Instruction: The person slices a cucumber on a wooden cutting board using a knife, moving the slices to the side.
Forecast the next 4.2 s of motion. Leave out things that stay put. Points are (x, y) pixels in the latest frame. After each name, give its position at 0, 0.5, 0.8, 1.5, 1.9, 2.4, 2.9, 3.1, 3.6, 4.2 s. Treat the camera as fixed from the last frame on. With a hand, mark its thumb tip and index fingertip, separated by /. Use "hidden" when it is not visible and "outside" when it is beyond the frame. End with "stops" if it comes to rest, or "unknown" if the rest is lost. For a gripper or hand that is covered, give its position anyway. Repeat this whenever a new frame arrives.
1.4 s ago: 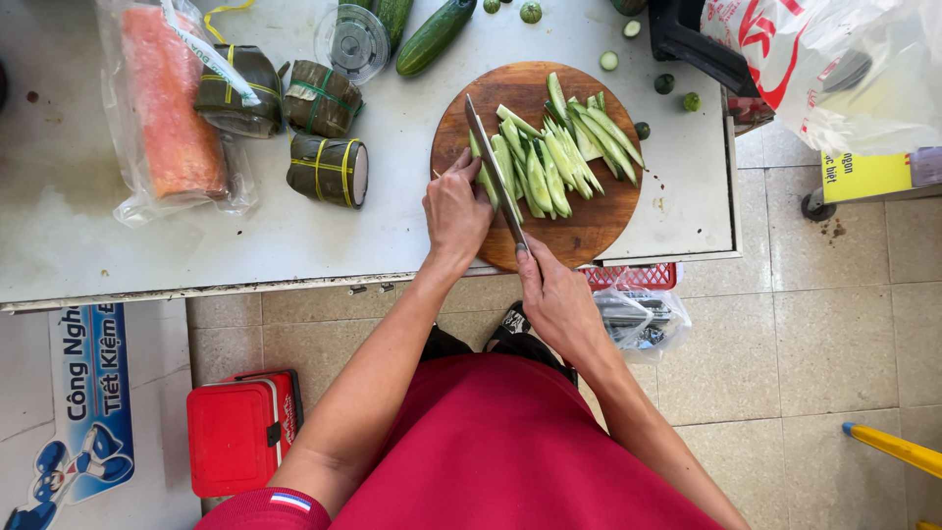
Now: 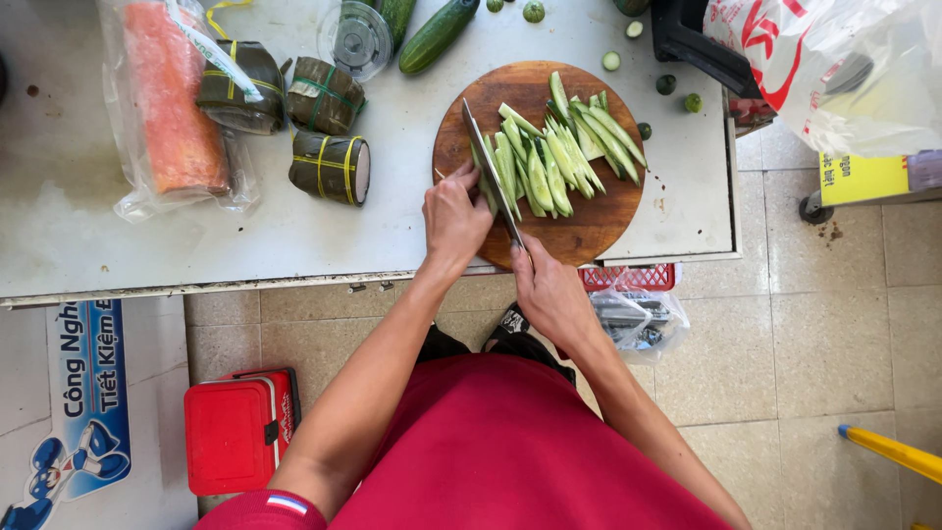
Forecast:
kitchen knife: (495, 180) (509, 182) (506, 189) (500, 182) (507, 188) (502, 194) (494, 188) (504, 198) (554, 187) (572, 200)
left hand: (491, 192)/(487, 179) (491, 190)/(490, 166) (491, 188)/(492, 166) (493, 198)/(488, 185) (489, 197)/(484, 182) (487, 197)/(483, 184) (487, 198)/(485, 187) (487, 194)/(483, 183) (502, 187)/(499, 165) (550, 196)/(544, 158)
right hand: (516, 248)/(518, 235) (531, 256)/(533, 240) (530, 264)/(534, 250) (522, 254)/(526, 240) (530, 263)/(534, 248) (525, 268)/(531, 253) (516, 263)/(519, 246) (533, 269)/(533, 253) (572, 266)/(582, 234) (587, 270)/(601, 237)

